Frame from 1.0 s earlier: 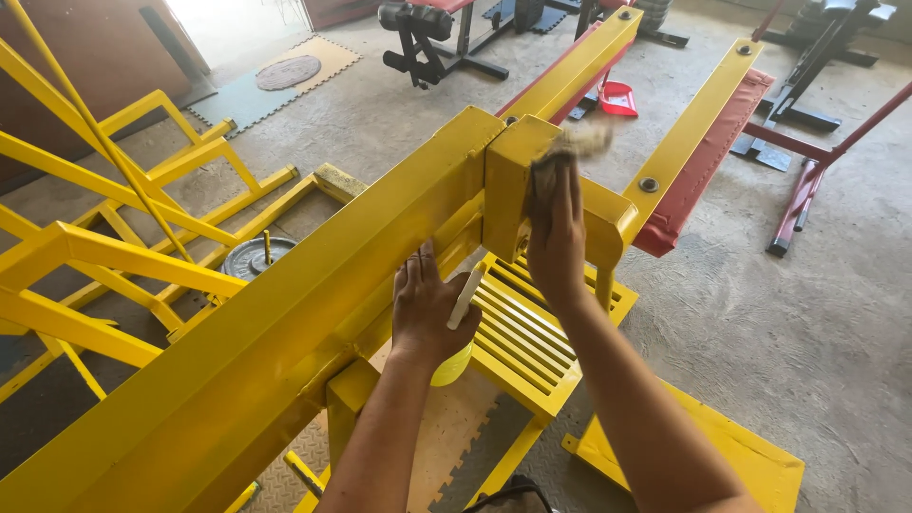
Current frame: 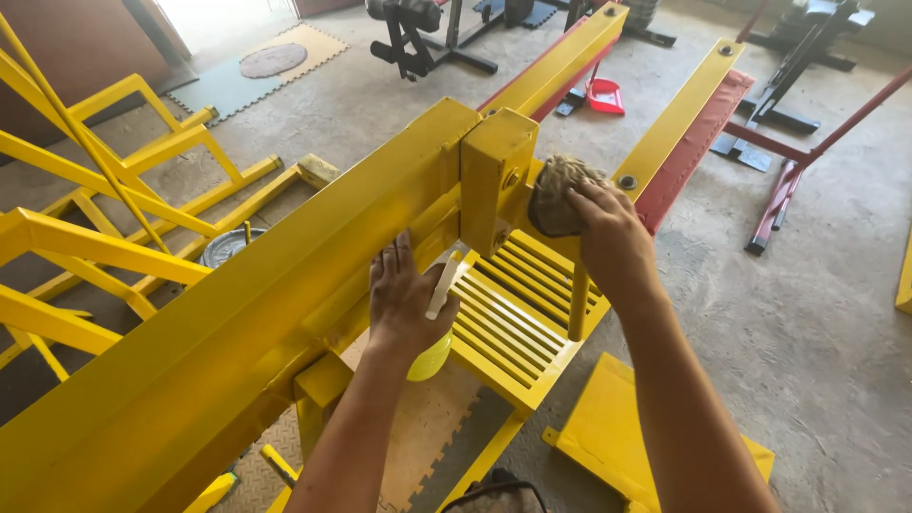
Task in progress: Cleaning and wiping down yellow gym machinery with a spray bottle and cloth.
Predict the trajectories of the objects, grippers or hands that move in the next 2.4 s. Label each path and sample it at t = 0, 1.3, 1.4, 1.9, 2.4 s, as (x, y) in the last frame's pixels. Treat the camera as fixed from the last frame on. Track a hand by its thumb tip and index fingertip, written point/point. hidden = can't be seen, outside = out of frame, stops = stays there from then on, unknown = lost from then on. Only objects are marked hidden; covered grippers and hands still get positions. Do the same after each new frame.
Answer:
yellow spray bottle with white trigger: (432, 333) (468, 306) (469, 305) (506, 302) (584, 278)
dirty beige cleaning cloth: (561, 192) (617, 176) (628, 174) (624, 178) (627, 195)
left hand: (447, 293)/(448, 249) (483, 273)/(485, 232) (486, 273)/(487, 229) (514, 268)/(503, 234) (604, 236)/(615, 212)
right hand: (591, 221)/(571, 192) (620, 208)/(620, 180) (619, 219)/(618, 184) (619, 218)/(610, 192) (626, 235)/(618, 220)

